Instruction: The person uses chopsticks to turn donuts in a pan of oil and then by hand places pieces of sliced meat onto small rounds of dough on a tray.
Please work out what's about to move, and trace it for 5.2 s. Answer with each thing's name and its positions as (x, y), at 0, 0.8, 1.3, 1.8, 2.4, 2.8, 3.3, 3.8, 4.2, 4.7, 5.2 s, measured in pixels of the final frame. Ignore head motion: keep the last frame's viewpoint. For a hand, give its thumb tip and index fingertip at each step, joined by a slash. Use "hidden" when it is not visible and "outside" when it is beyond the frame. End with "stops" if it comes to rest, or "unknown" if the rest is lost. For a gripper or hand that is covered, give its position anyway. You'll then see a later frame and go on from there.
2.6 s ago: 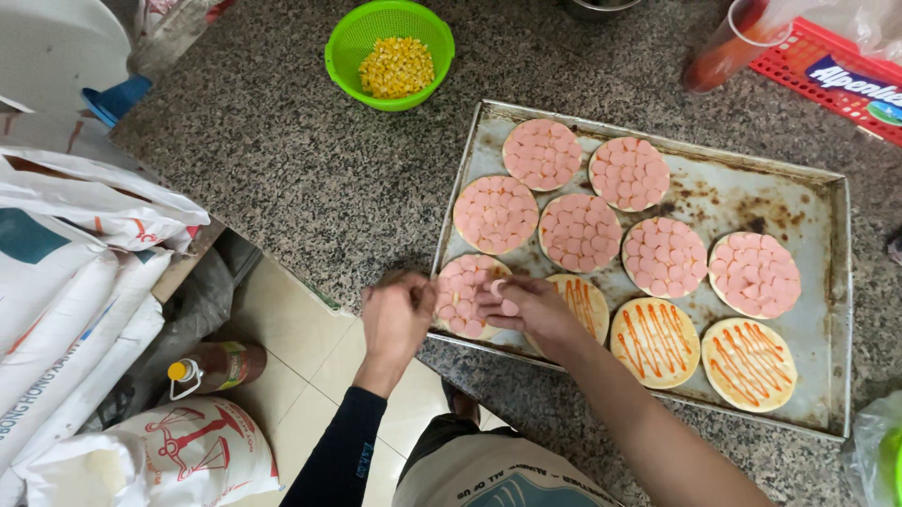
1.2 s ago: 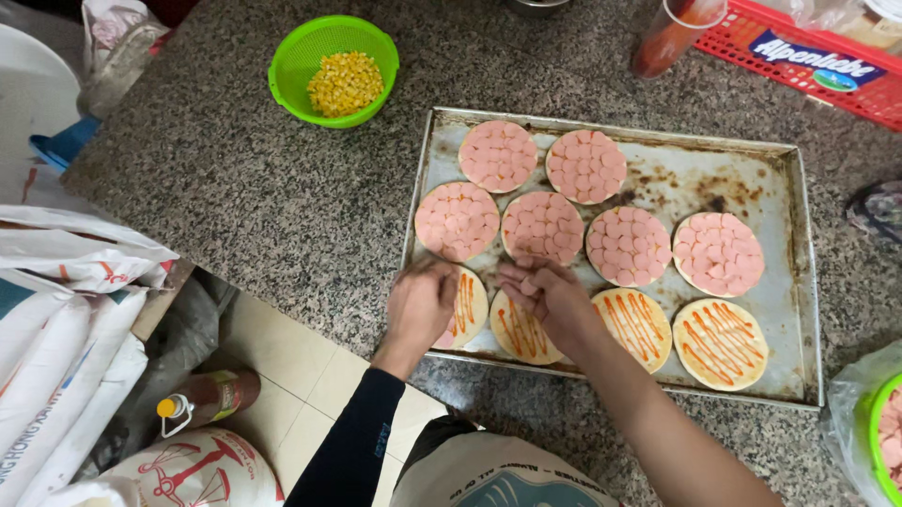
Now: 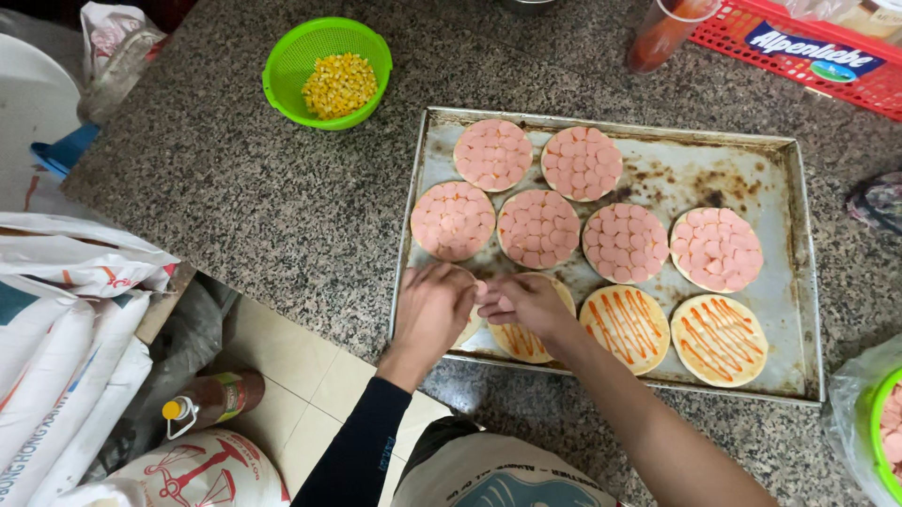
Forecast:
handful of pink meat slices: (500, 300) (515, 283) (510, 285) (500, 292) (516, 291) (514, 293) (491, 307) hidden hidden hidden hidden
left hand: (471, 290)/(470, 283) (471, 282)/(466, 281) (469, 280)/(461, 276) (489, 293)/(484, 289) (476, 306)/(473, 306) (471, 301)/(464, 297) (479, 309)/(472, 309) (472, 322)/(468, 320) (468, 321)/(458, 320) (486, 305)/(480, 304) (813, 393)/(807, 379)
right hand: (501, 280)/(486, 290) (520, 273)/(512, 277) (515, 277)/(508, 276) (508, 279)/(499, 283) (521, 284)/(513, 284) (521, 286)/(512, 287) (502, 299)/(490, 302) (521, 287)/(507, 289) (519, 289)/(503, 292) (584, 289)/(563, 287) outside

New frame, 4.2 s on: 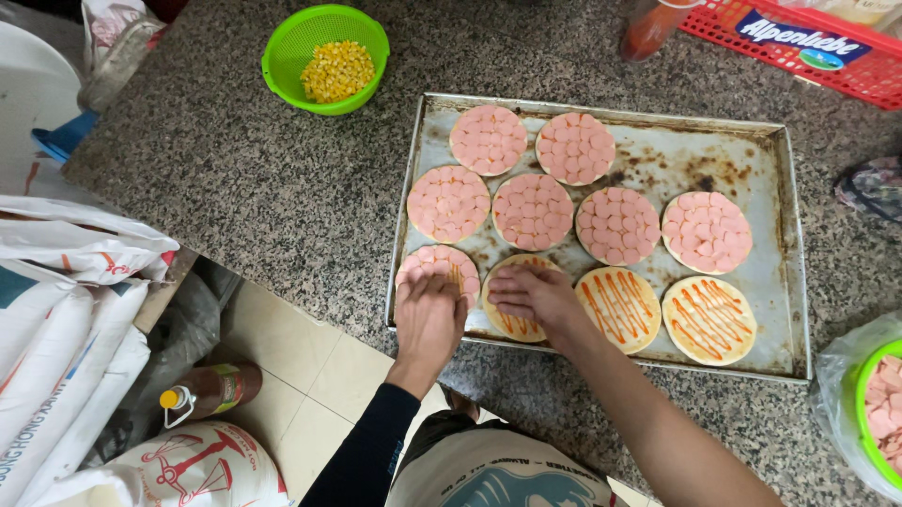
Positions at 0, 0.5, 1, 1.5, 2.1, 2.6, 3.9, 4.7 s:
handful of pink meat slices: hidden hidden hidden hidden hidden outside (555, 332) (506, 307)
left hand: (464, 299)/(455, 299) (482, 280)/(477, 280) (795, 355)/(790, 343) outside outside outside (552, 332)/(535, 328) (458, 316)/(454, 317)
right hand: (514, 269)/(499, 273) (577, 267)/(557, 267) outside/(890, 369) outside outside outside (553, 316)/(547, 320) (502, 291)/(494, 295)

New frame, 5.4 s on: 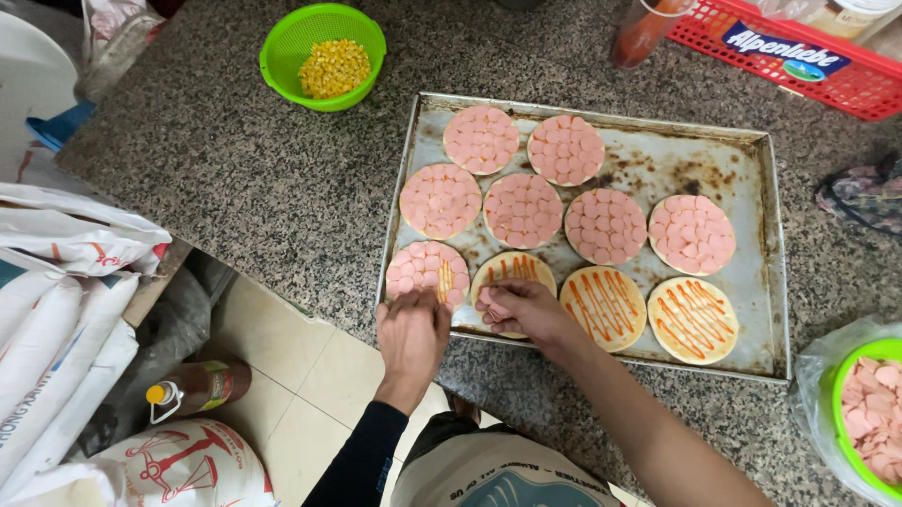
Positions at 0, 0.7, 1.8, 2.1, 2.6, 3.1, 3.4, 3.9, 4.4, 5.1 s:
handful of pink meat slices: (492, 304) (478, 299) (490, 283) (488, 284) (488, 282) (488, 282) (493, 287) (491, 288) stops
left hand: (446, 305)/(434, 305) (435, 298)/(425, 302) (446, 266)/(450, 261) (444, 264)/(436, 257) (472, 285)/(469, 266) (420, 260)/(420, 252) (448, 282)/(450, 271) (443, 275)/(434, 263) (467, 283)/(459, 282) (437, 287)/(430, 279)
right hand: (491, 291)/(481, 295) (486, 290)/(475, 288) (495, 274)/(484, 269) (488, 279)/(481, 277) (490, 264)/(482, 268) (492, 266)/(487, 267) (496, 268)/(488, 268) (492, 270)/(486, 272) (483, 274)/(475, 279) (487, 276)/(479, 275)

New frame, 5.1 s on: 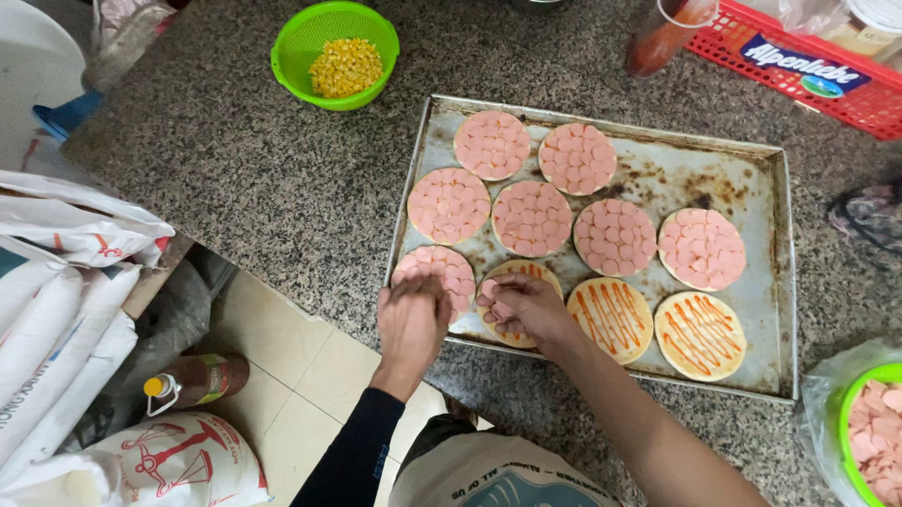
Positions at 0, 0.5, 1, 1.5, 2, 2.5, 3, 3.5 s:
handful of pink meat slices: (493, 300) (493, 301) (508, 317) (571, 338) (590, 314) (582, 291) (596, 295) (595, 298)
left hand: (446, 296)/(440, 288) (433, 292)/(426, 280) (480, 319)/(488, 297) (561, 344)/(554, 335) (540, 278)/(537, 280) (578, 289)/(575, 278) (539, 266)/(536, 267) (545, 259)/(538, 249)
right hand: (497, 286)/(489, 284) (495, 288)/(488, 285) (516, 294)/(503, 294) (575, 322)/(557, 319) (587, 304)/(575, 291) (576, 291)/(569, 282) (599, 295)/(592, 281) (600, 291)/(590, 284)

